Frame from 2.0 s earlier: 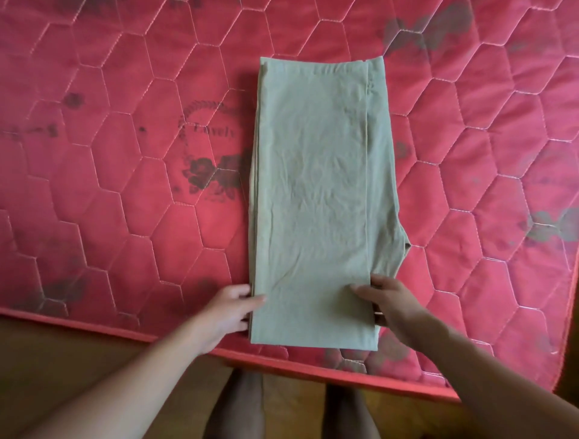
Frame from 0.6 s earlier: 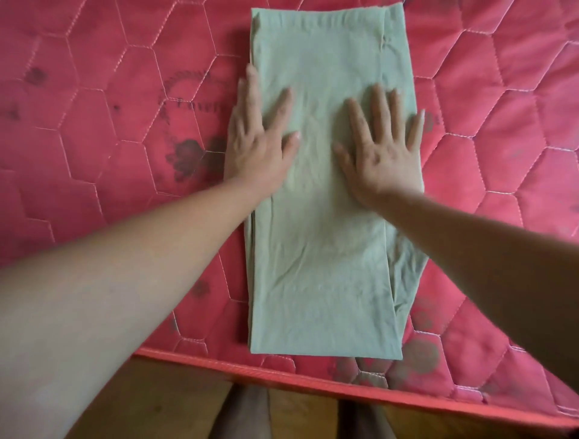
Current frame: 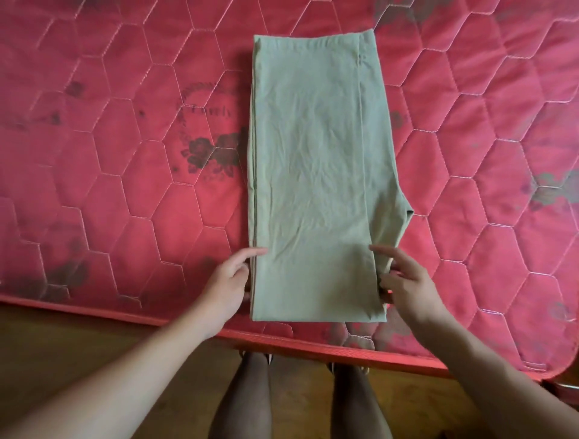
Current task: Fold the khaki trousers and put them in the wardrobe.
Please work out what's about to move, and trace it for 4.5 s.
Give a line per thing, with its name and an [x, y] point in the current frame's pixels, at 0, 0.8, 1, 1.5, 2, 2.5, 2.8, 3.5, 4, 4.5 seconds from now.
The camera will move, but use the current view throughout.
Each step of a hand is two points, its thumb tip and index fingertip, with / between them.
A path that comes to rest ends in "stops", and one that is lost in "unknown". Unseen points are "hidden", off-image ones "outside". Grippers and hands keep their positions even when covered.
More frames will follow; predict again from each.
khaki trousers: [321, 179] [323, 122] [324, 151] [329, 181] [319, 187] [317, 187] [317, 187] [317, 187] [314, 258] [335, 177]
left hand: [246, 264]/[273, 252] [267, 129]/[264, 124] [262, 185]/[267, 172] [257, 185]/[266, 168] [257, 207]/[250, 175] [268, 194]/[271, 141] [295, 176]/[292, 134] [294, 177]/[292, 132] [287, 210]/[283, 195] [283, 131]/[290, 119]
right hand: [387, 284]/[366, 249] [374, 128]/[365, 129] [370, 195]/[361, 194] [384, 197]/[375, 198] [368, 207]/[388, 163] [329, 203]/[339, 155] [320, 164]/[335, 130] [332, 185]/[343, 155] [335, 214]/[344, 187] [388, 141]/[386, 120]

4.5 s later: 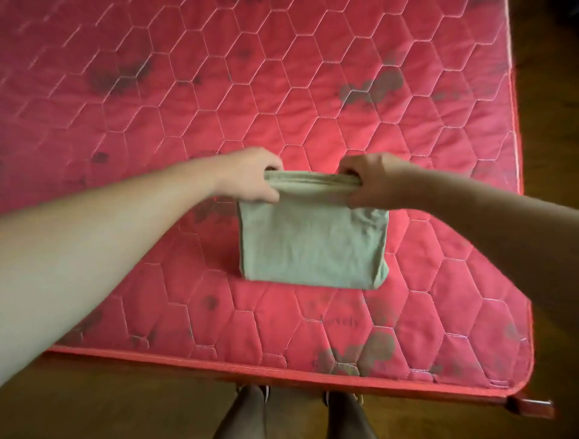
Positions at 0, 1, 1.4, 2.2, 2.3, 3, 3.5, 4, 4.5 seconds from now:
khaki trousers: [313, 231] [322, 187] [322, 187] [317, 211] [318, 220] hidden hidden hidden hidden
left hand: [272, 197]/[277, 188] [303, 203]/[300, 174] [296, 176]/[297, 149] [270, 210]/[275, 188] [268, 223]/[277, 194] unknown
right hand: [351, 202]/[348, 187] [315, 212]/[327, 181] [314, 177]/[324, 149] [349, 219]/[346, 186] [352, 232]/[345, 195] unknown

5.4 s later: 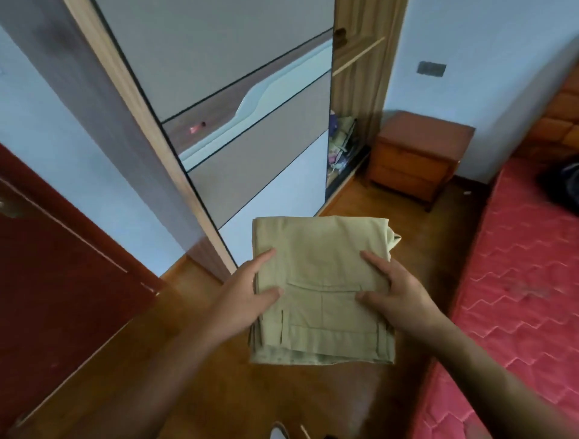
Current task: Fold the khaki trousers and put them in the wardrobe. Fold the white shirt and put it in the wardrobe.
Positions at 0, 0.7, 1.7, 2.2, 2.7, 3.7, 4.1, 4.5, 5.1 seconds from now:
khaki trousers: [323, 289] [416, 135] [382, 53] [338, 30] [279, 31] [274, 48] [274, 48] [274, 48] hidden
left hand: [284, 286]/[276, 246] [392, 126]/[387, 105] [368, 47]/[362, 37] [329, 30]/[327, 21] [274, 31]/[266, 27] [267, 52]/[256, 52] [319, 33]/[304, 43] [347, 56]/[338, 63] [417, 104]/[408, 120]
right hand: [357, 293]/[363, 250] [444, 127]/[449, 110] [398, 42]/[396, 32] [350, 20]/[343, 12] [291, 18]/[283, 15] [275, 48]/[268, 46] [317, 41]/[306, 44] [348, 45]/[334, 51] [389, 81]/[374, 91]

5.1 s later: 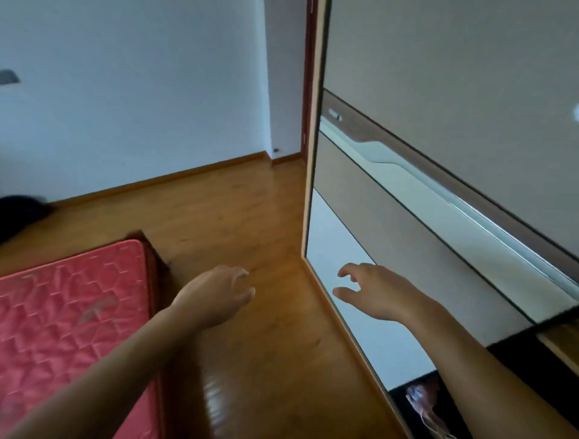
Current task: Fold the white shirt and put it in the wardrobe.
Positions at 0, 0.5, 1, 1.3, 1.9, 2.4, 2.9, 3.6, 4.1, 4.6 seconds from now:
left hand: [256, 288]/[248, 270] [162, 227]/[158, 224] [126, 159]/[121, 162] [95, 134]/[90, 135] [43, 105]/[37, 108] outside outside outside outside outside
right hand: [332, 287]/[337, 271] [225, 208]/[232, 202] [169, 135]/[172, 136] [137, 116]/[139, 116] [78, 89]/[78, 91] [9, 86]/[6, 91] outside outside outside outside

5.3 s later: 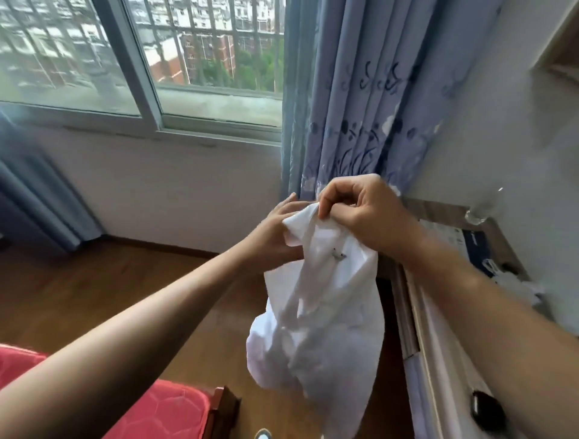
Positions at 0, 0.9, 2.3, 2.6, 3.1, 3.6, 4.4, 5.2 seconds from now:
white shirt: [321, 317] outside outside outside outside outside outside outside
right hand: [331, 209]/[318, 215] outside outside outside outside outside outside outside

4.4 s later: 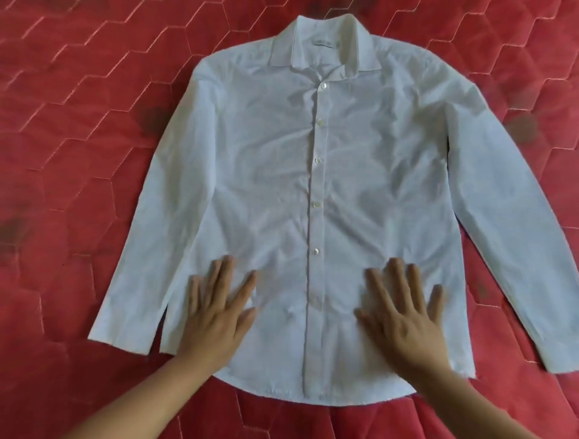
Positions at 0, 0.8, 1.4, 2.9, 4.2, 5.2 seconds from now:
white shirt: [317, 217] [314, 224] [342, 244] [310, 221] [315, 225] [314, 229]
left hand: [253, 311]/[250, 274] [354, 362]/[360, 322] [339, 272]/[373, 285] [353, 265]/[352, 225] [132, 300]/[129, 296] [226, 203]/[225, 182]
right hand: [364, 312]/[374, 274] [546, 309]/outside [381, 322]/[380, 297] [461, 149]/[451, 140] [306, 298]/[315, 263] [311, 352]/[307, 351]

